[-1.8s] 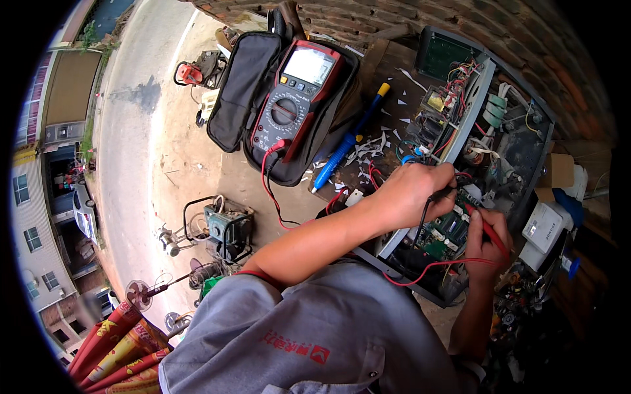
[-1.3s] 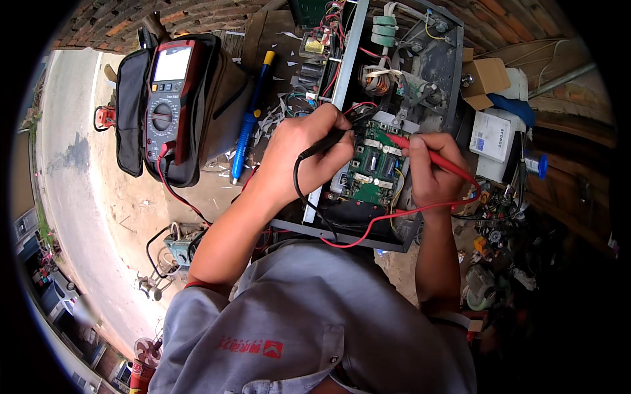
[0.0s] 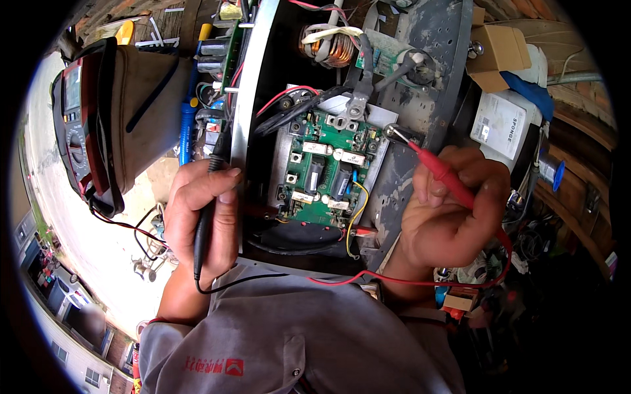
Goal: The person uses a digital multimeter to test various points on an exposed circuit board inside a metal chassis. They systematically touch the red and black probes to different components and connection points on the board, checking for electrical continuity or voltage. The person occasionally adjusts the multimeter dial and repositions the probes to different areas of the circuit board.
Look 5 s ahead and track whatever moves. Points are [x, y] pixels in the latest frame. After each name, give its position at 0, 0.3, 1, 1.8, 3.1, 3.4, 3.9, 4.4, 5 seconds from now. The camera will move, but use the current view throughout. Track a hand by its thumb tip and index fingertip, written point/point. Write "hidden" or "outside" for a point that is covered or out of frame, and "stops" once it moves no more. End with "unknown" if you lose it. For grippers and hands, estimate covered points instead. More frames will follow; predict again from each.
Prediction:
red multimeter probe: [457, 189] [483, 156] [479, 165] [483, 167] [477, 153] stops
black multimeter probe: [207, 207] [203, 206] [206, 248] stops
left hand: [227, 187]/[227, 175] [220, 190]/[220, 178] [212, 234]/[215, 225] [218, 236]/[214, 233] [212, 227]/[209, 219] [213, 226]/[209, 217] [211, 226]/[209, 217] [212, 221]/[212, 216] [210, 220]/[213, 216]
right hand: [502, 186]/[469, 174] [518, 195]/[499, 145] [484, 217]/[491, 163] [492, 202]/[483, 160] [491, 181]/[491, 126] stops

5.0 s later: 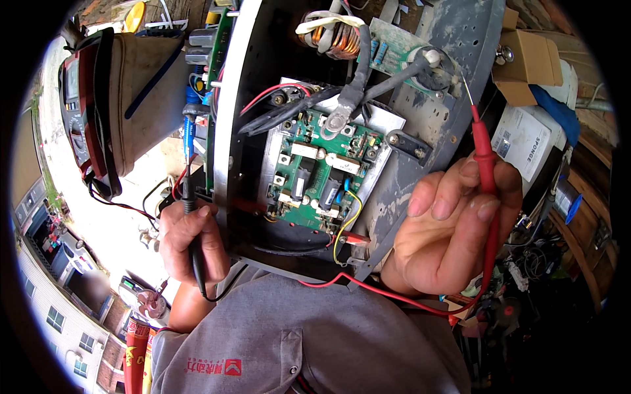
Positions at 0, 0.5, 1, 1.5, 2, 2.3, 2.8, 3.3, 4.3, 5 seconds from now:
red multimeter probe: [487, 179] [485, 185] [483, 176] [450, 205] [450, 197] [450, 194] [455, 192] [456, 184] [457, 168] [462, 156]
black multimeter probe: [193, 236] [193, 236] [194, 241] [194, 238] [194, 239] [218, 250] [278, 204] [278, 200] [319, 175] [324, 168]
left hand: [200, 212]/[201, 209] [200, 214]/[200, 209] [205, 221]/[202, 215] [208, 222]/[203, 217] [208, 225]/[203, 219] [254, 253]/[250, 220] [321, 187]/[314, 158] [317, 184]/[312, 161] [342, 173]/[334, 150] [346, 168]/[338, 142]
right hand: [497, 214]/[507, 151] [498, 227]/[497, 156] [441, 152]/[449, 147] [412, 176]/[421, 163] [415, 166]/[418, 156] [409, 157]/[420, 149] [404, 152]/[418, 149] unknown

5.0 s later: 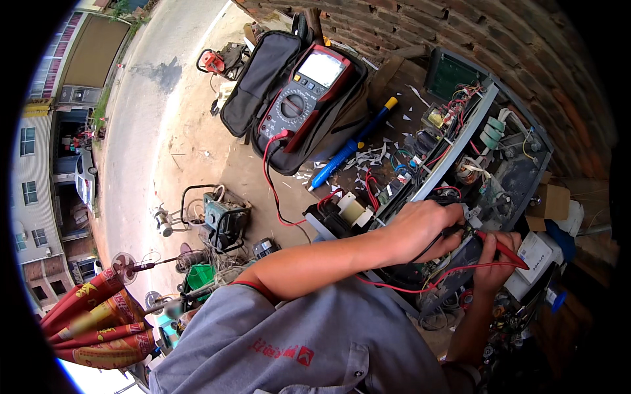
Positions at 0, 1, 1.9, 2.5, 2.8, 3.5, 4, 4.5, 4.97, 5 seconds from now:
red multimeter probe: [502, 248] [500, 255] [468, 293] [470, 291] [480, 284] [466, 308] [441, 316] [443, 315] [437, 317] [438, 317]
black multimeter probe: [444, 234] [353, 257] [366, 259] [365, 258] [368, 251] [367, 231] [367, 232] [364, 228] stops
left hand: [455, 237]/[455, 224] [371, 254]/[368, 240] [369, 262]/[375, 252] [367, 260]/[375, 250] [371, 249]/[378, 237] [382, 223]/[379, 199] [388, 220]/[384, 195] [383, 217]/[379, 193] stops
right hand: [492, 236]/[491, 235] [488, 235]/[491, 235] [446, 287]/[468, 269] [451, 287]/[469, 274] [474, 288]/[478, 270] [463, 305]/[467, 286] [434, 297]/[440, 292] stops

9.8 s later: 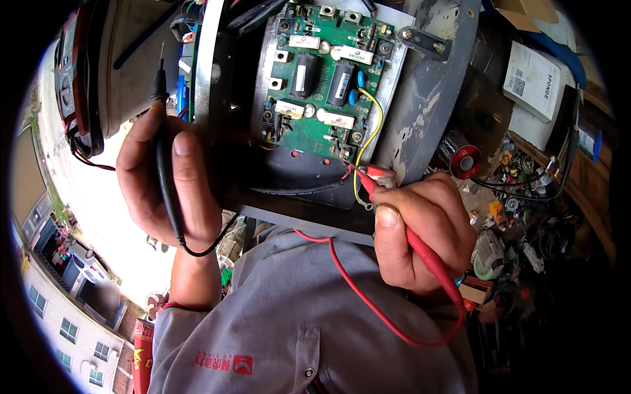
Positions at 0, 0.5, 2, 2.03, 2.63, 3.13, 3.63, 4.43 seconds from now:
red multimeter probe: [415, 240] [419, 246] [406, 240] [406, 239] [407, 259] [300, 243] [299, 235] [299, 235]
black multimeter probe: [164, 160] [155, 167] [159, 162] [159, 162] [116, 174] [129, 158] [133, 159] [135, 153]
left hand: [179, 134]/[148, 106] [172, 148]/[138, 119] [170, 138]/[142, 113] [170, 139]/[143, 113] [123, 168]/[98, 131] [131, 133]/[112, 104] [137, 131]/[120, 97] [137, 127]/[122, 97]
right hand: [378, 203]/[386, 192] [382, 208]/[387, 195] [378, 194]/[386, 189] [377, 194]/[386, 189] [379, 224]/[385, 209] [292, 198]/[285, 188] [297, 184]/[289, 183] [298, 183]/[291, 188]

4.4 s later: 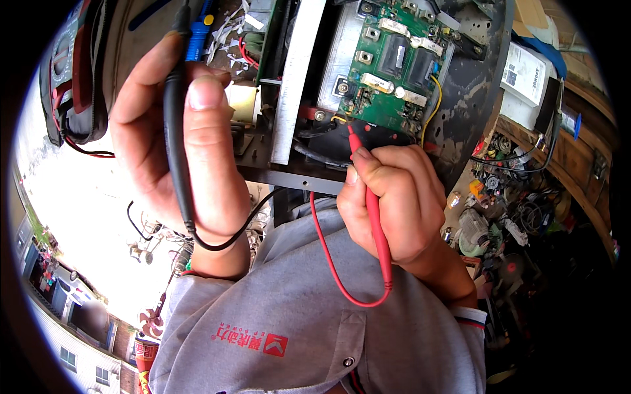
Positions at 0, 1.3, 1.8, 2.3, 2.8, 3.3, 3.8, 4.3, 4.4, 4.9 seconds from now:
red multimeter probe: [374, 210] [374, 210] [373, 210] [371, 211] [373, 209] [376, 209] [375, 209] [401, 222] [412, 220] [426, 190]
black multimeter probe: [175, 120] [173, 119] [175, 118] [177, 115] [178, 115] [182, 112] [182, 113] [180, 110] [183, 112] [187, 110]
left hand: [191, 79]/[159, 45] [194, 69]/[160, 40] [196, 68]/[159, 41] [198, 67]/[164, 39] [204, 68]/[169, 40] [206, 71]/[171, 40] [206, 71]/[172, 41] [206, 72]/[174, 42] [207, 74]/[174, 43] [215, 73]/[180, 42]
right hand: [363, 158]/[368, 161] [360, 161]/[367, 162] [360, 163]/[367, 164] [356, 161]/[367, 168] [359, 156]/[371, 171] [359, 156]/[372, 172] [361, 158]/[371, 167] [376, 174]/[388, 169] [383, 179]/[401, 169] [400, 151]/[414, 142]

